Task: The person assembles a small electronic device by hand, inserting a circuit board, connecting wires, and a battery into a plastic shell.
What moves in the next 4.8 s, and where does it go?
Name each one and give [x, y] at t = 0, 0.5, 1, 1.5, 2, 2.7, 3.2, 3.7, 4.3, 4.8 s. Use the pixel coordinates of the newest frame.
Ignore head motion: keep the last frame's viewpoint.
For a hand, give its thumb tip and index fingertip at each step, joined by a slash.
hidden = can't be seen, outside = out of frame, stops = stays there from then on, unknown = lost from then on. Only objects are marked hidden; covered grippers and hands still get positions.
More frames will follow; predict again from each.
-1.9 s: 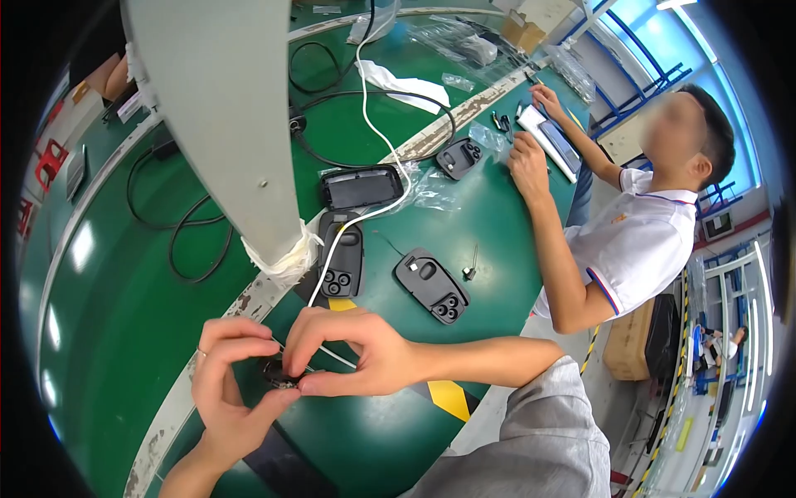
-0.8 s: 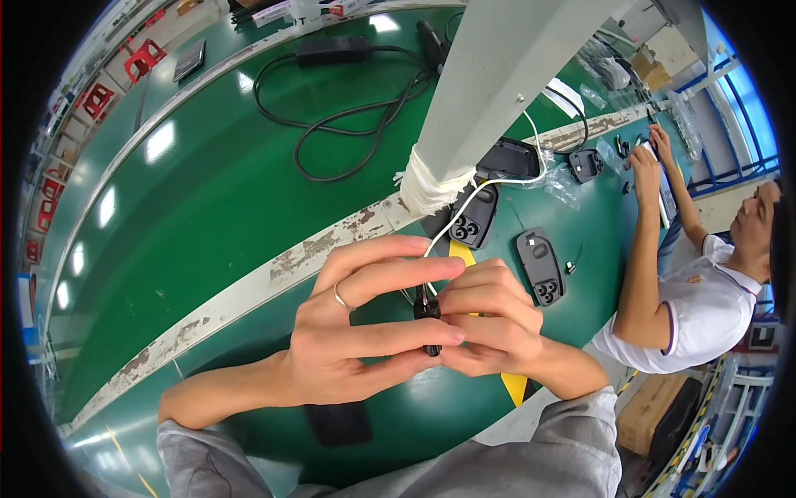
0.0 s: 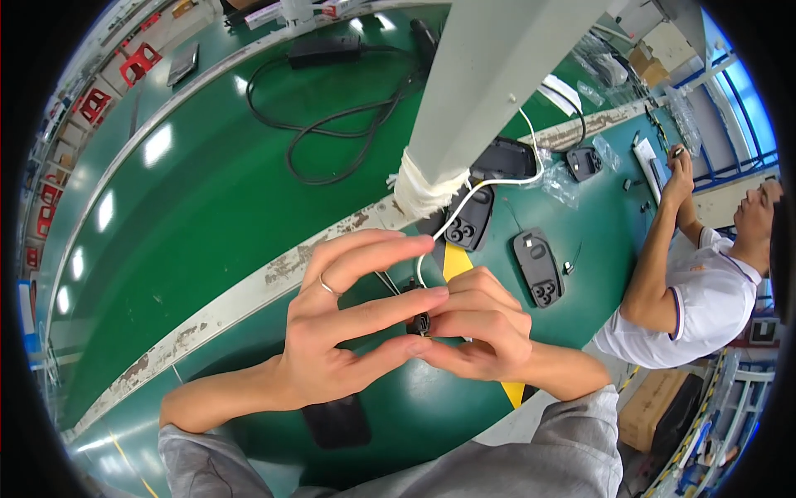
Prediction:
black earphone shell with wired circuit board and battery: [419, 319] [431, 301] [434, 288] [419, 305] [417, 296] [410, 308] [423, 345] [438, 347] [438, 330] [429, 317]
left hand: [425, 346]/[432, 300] [426, 330]/[431, 292] [411, 309]/[435, 284] [396, 291]/[430, 282] [395, 277]/[423, 265] [394, 296]/[413, 283] [410, 327]/[426, 325] [406, 331]/[435, 331] [410, 315]/[432, 317] [405, 298]/[426, 301]
right hand: [406, 341]/[438, 319] [422, 322]/[441, 308] [449, 281]/[447, 248] [437, 323]/[437, 293] [444, 290]/[426, 256] [427, 293]/[414, 282] [438, 334]/[433, 322] [486, 329]/[449, 330] [472, 302]/[430, 313] [460, 281]/[414, 299]

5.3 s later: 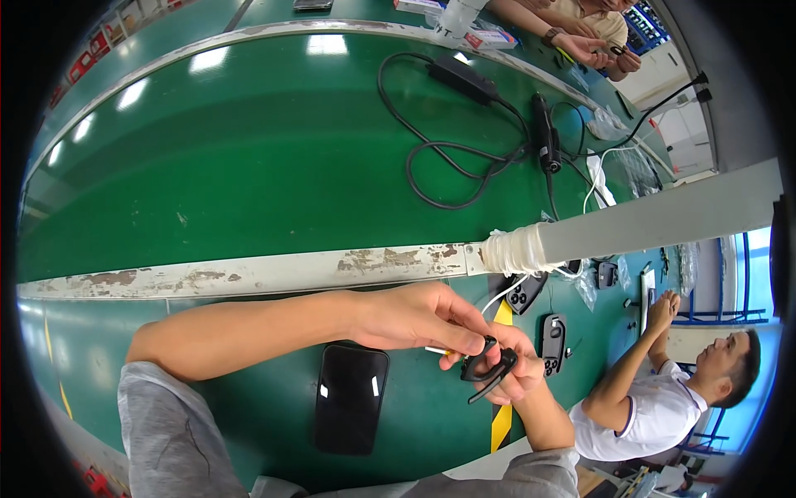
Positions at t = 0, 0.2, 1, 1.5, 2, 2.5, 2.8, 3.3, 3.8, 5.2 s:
black earphone shell with wired circuit board and battery: [485, 364] [484, 357] [491, 327] [496, 338] [502, 345] [506, 371] [510, 372] [502, 368] [489, 365] [485, 335]
left hand: [478, 349]/[488, 355] [480, 349]/[489, 351] [492, 339]/[493, 315] [491, 329]/[497, 320] [495, 356]/[507, 334] [494, 396]/[522, 365] [500, 393]/[529, 370] [496, 377]/[518, 357] [487, 375]/[505, 354] [478, 350]/[499, 325]
right hand: [524, 360]/[471, 350] [517, 348]/[468, 334] [485, 342]/[507, 324] [489, 359]/[509, 334] [486, 377]/[515, 347] [475, 401]/[508, 371] [478, 404]/[508, 374] [496, 367]/[517, 362] [499, 365]/[512, 357] [505, 343]/[515, 330]

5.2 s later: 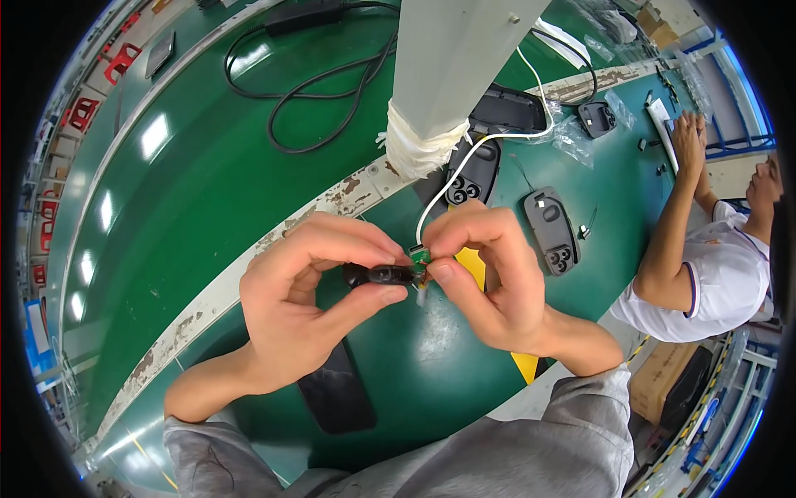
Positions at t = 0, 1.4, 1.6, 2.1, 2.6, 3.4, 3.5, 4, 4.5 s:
black earphone shell with wired circuit board and battery: [388, 274] [409, 298] [413, 302] [420, 313] [425, 320] [428, 333] [428, 335] [430, 346] [417, 340]
left hand: [392, 295]/[386, 259] [405, 314]/[402, 285] [408, 312]/[406, 289] [409, 319]/[407, 297] [411, 322]/[404, 308] [408, 338]/[404, 318] [409, 339]/[407, 320] [410, 352]/[404, 337] [406, 348]/[398, 330]
right hand: [437, 270]/[435, 249] [437, 291]/[440, 278] [435, 291]/[434, 281] [429, 309]/[438, 294] [432, 314]/[444, 299] [433, 323]/[445, 313] [433, 326]/[445, 317] [437, 343]/[452, 333] [436, 351]/[440, 336]

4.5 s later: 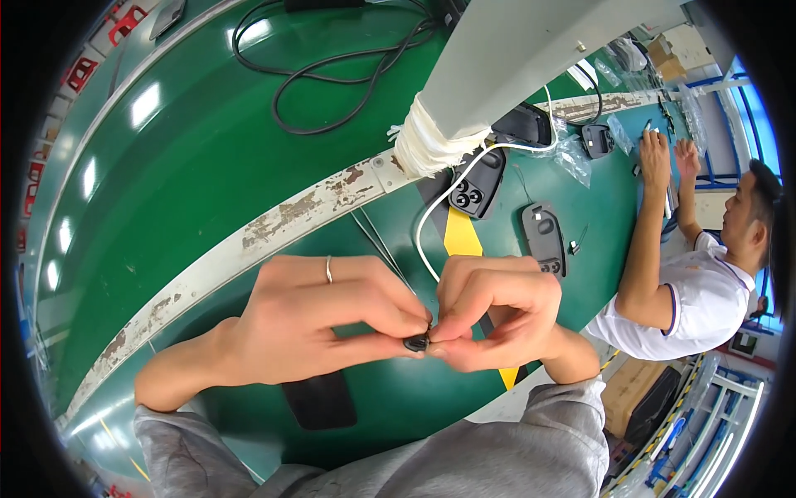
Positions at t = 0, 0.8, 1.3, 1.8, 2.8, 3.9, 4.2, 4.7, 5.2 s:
black earphone shell with wired circuit board and battery: [418, 341] [423, 334] [424, 342] [418, 355] [423, 337] [431, 296] [430, 311] [433, 328] [423, 315]
left hand: [406, 349]/[402, 330] [410, 331]/[398, 320] [409, 344]/[407, 325] [408, 355]/[401, 339] [418, 357]/[433, 342] [423, 327]/[446, 297] [416, 334]/[436, 319] [430, 347]/[442, 327] [429, 336]/[434, 312]
right hand: [434, 353]/[442, 339] [424, 325]/[438, 315] [425, 340]/[444, 317] [421, 360]/[442, 339] [431, 352]/[428, 315] [428, 333]/[454, 312] [421, 334]/[455, 322] [420, 344]/[444, 335] [420, 342]/[434, 320]

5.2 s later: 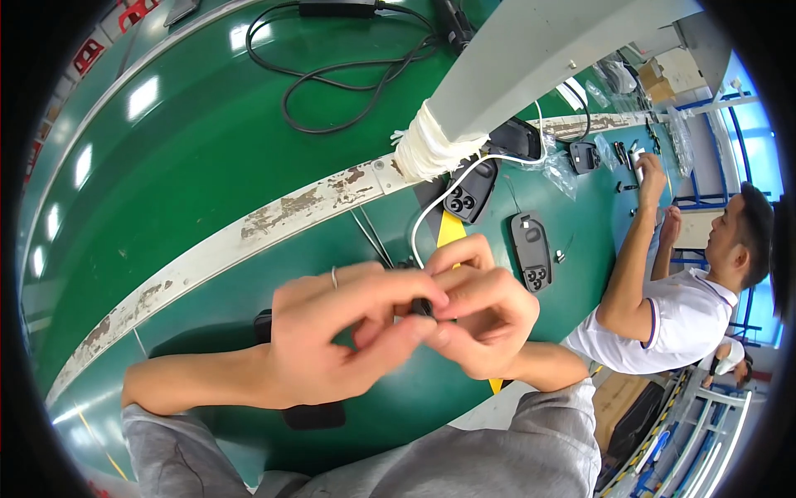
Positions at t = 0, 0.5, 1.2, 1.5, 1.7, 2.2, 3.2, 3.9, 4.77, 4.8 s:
black earphone shell with wired circuit board and battery: [422, 305] [413, 274] [415, 282] [417, 293] [419, 296] [419, 295] [359, 236] [364, 230] [604, 168] [614, 181]
black ear-hook earphone: [621, 153] [621, 153] [621, 153] [621, 153] [621, 153] [621, 153] [616, 152] [674, 155] [664, 204] [664, 206]
left hand: [428, 324]/[433, 301] [391, 252]/[412, 254] [414, 304]/[421, 267] [416, 317]/[429, 282] [421, 320]/[434, 289] [411, 318]/[425, 295] [342, 215]/[338, 219] [349, 216]/[349, 217] [578, 235]/[661, 188] [582, 238]/[670, 189]
right hand: [416, 334]/[432, 309] [427, 307]/[427, 268] [422, 313]/[433, 287] [417, 325]/[435, 300] [415, 329]/[433, 301] [413, 323]/[426, 295] [616, 156]/[620, 151] [672, 176]/[675, 159] [605, 232]/[646, 212] [601, 233]/[644, 213]

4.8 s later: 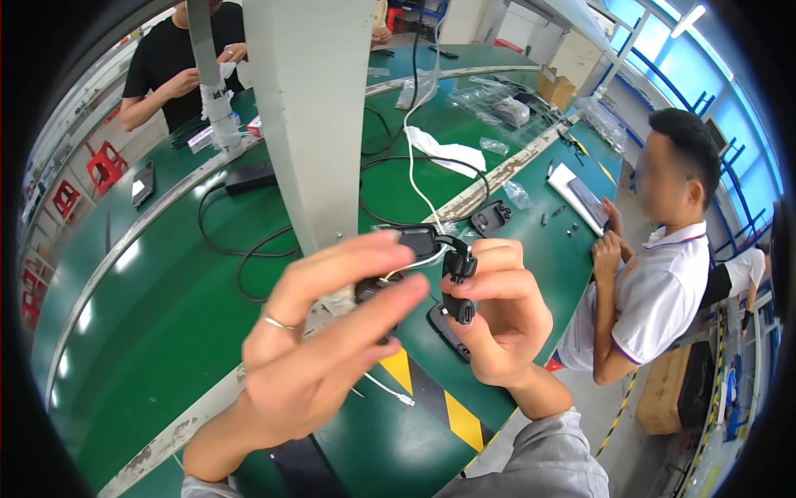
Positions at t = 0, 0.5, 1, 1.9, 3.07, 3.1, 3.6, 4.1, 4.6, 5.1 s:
black earphone shell with wired circuit board and battery: [376, 303] [401, 311] [407, 317] [382, 303] [187, 390] [185, 391] [189, 383] [190, 371] [189, 375] [210, 382]
black ear-hook earphone: [459, 279] [436, 309] [438, 304] [473, 260] [537, 254] stops
left hand: [386, 340]/[416, 284] [408, 353]/[441, 302] [416, 362]/[451, 314] [387, 323]/[401, 278] [196, 391]/[167, 359] [190, 392]/[160, 359] [179, 379]/[167, 341] [188, 370]/[180, 322] [188, 376]/[172, 328] [209, 373]/[204, 336]
right hand: [439, 316]/[454, 289] [418, 336]/[432, 315] [418, 333]/[434, 314] [472, 294]/[478, 268] [246, 381]/[215, 333] [246, 375]/[214, 324] [267, 358]/[251, 328] [248, 393]/[240, 339] [257, 401]/[232, 353] [264, 391]/[248, 361]

